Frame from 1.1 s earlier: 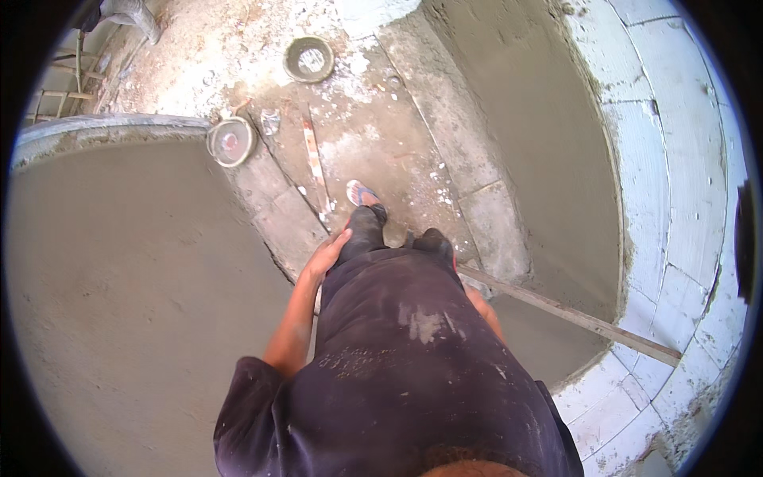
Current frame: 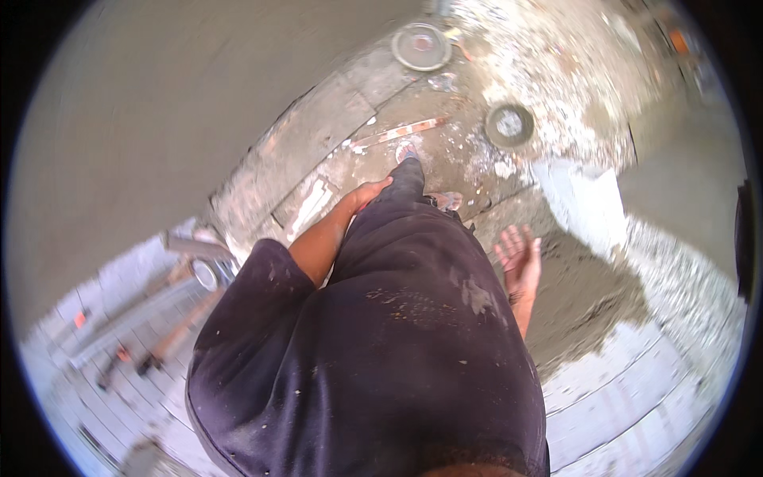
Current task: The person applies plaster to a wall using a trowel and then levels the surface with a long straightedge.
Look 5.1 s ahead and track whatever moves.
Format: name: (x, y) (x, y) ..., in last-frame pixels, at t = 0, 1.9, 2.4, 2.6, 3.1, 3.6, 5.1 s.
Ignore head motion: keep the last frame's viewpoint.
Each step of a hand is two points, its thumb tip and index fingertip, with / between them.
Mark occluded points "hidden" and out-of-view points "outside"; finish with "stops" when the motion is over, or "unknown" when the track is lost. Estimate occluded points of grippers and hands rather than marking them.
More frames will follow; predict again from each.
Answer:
pointed trowel with yellow handle: hidden (305, 247) (305, 247) (305, 247) (305, 247) (305, 247) (321, 163)
left hand: (392, 179)/(391, 195) (405, 233)/(419, 223) (354, 246)/(366, 248) (356, 250)/(372, 241) (336, 264)/(349, 269) (338, 265)/(337, 278) (329, 160)/(338, 159)

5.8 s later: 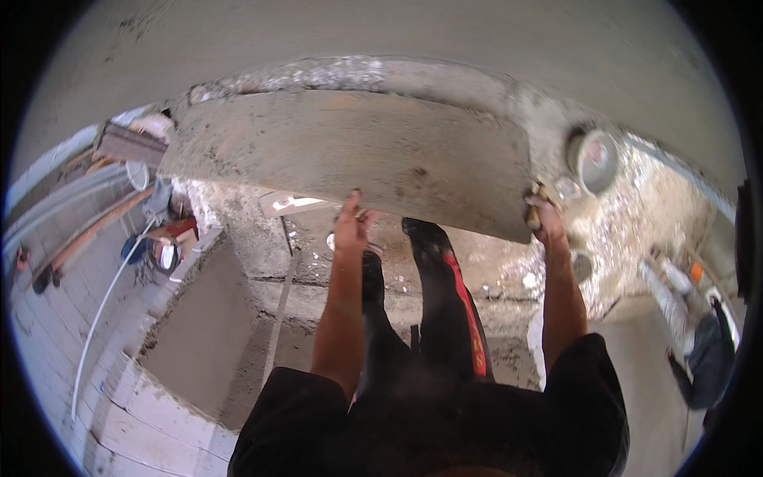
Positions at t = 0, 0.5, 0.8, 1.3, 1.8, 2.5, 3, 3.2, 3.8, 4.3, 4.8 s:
mortar-covered plywood board: (358, 155) (388, 210) (444, 295) (559, 404) (624, 377) (685, 368) (305, 400) (296, 415) (316, 414) (316, 387) (315, 412)
pointed trowel with yellow handle: (538, 203) (536, 253) (594, 334) (666, 408) (686, 410) (667, 448) (609, 472) (422, 456) (499, 463) outside (337, 469)
left hand: (356, 196)/(359, 193) (315, 240)/(332, 227) (373, 286)/(378, 272) (493, 361)/(490, 338) (570, 337)/(571, 322) (529, 384)/(546, 315) outside outside outside outside outside
right hand: (527, 197)/(525, 191) (501, 303)/(510, 293) (559, 378)/(572, 355) (621, 456)/(635, 429) (674, 424)/(680, 413) unknown

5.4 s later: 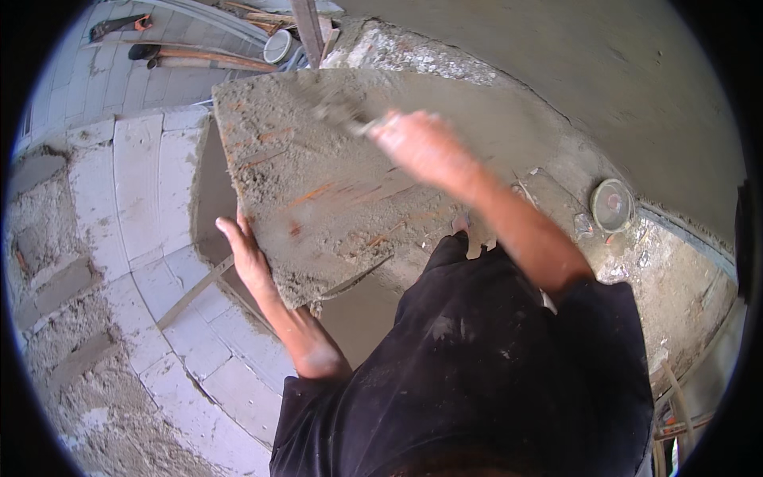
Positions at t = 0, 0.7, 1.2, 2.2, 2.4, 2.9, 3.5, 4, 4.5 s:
mortar-covered plywood board: (370, 179) (362, 177) (341, 177) (367, 191) (381, 176) (393, 173) (381, 188) (397, 194) (403, 197)
pointed trowel with yellow handle: (334, 110) (419, 101) (330, 226) (459, 239) (411, 226) (396, 182) (387, 127) (418, 150) (447, 129)
left hand: (213, 221)/(238, 206) (233, 221)/(263, 195) (218, 258)/(259, 205) (211, 233)/(243, 206) (220, 212)/(235, 203) (213, 230)/(213, 242) (222, 246)/(228, 266) (235, 262)/(232, 284) (216, 281)/(218, 306)
right hand: (377, 132)/(389, 131) (423, 118)/(430, 117) (386, 212)/(403, 192) (484, 251)/(486, 245) (457, 260)/(469, 245) (438, 201)/(443, 197) (414, 145)/(420, 151) (448, 164)/(461, 169) (475, 143)/(485, 148)

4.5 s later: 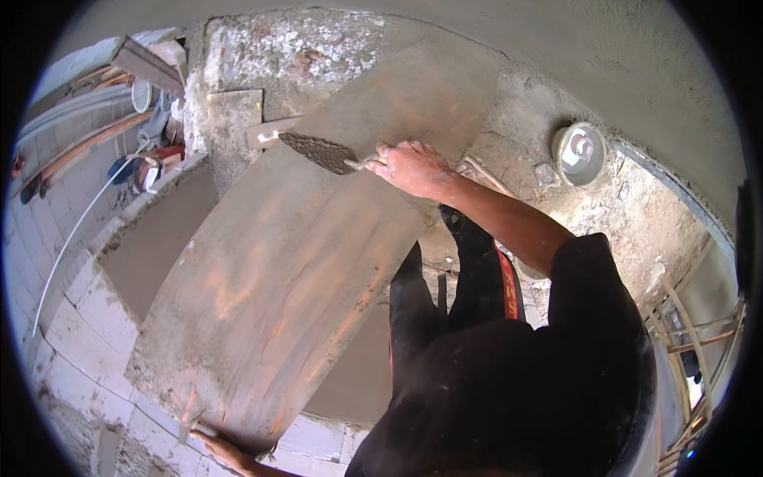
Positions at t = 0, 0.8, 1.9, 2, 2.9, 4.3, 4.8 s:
mortar-covered plywood board: (316, 233) (329, 202) (297, 225) (297, 226) (302, 231) (313, 217) (314, 211)
pointed trowel with yellow handle: (328, 155) (459, 98) (405, 270) (415, 240) (448, 186) (422, 67) (412, 114)
left hand: (190, 431)/(203, 430) (195, 401)/(198, 405) (172, 424)/(180, 411) (176, 421)/(185, 409) (179, 414)/(188, 404) (180, 425)/(193, 405) (172, 423)/(184, 407)
right hand: (373, 163)/(392, 157) (476, 123)/(485, 127) (445, 289)/(448, 282) (462, 255)/(469, 249) (485, 223)/(490, 216) (444, 90)/(451, 92) (461, 127)/(466, 119)

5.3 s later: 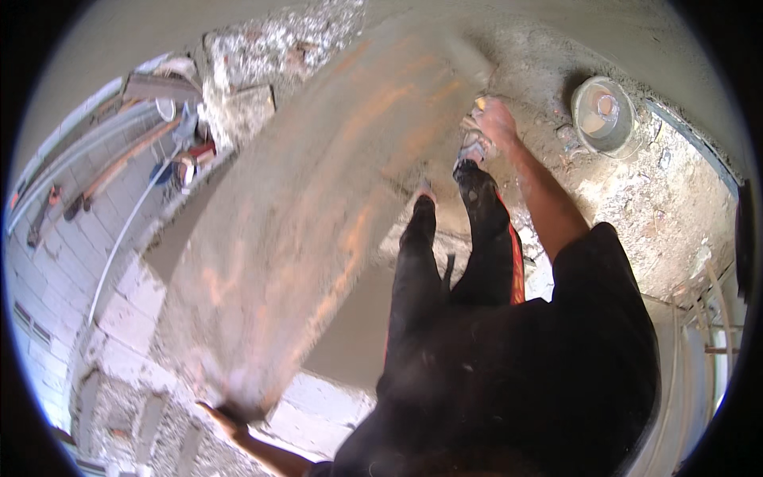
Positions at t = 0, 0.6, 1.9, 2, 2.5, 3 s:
mortar-covered plywood board: (310, 203) (257, 314) outside outside hidden hidden
pointed trowel with yellow handle: (475, 66) (361, 242) (416, 382) (454, 428) hidden hidden
left hand: (192, 407)/(203, 392) (181, 418)/(186, 372) unknown
right hand: (473, 115)/(480, 113) (386, 304)/(400, 288) (429, 389)/(459, 383) (429, 419)/(459, 415) outside outside

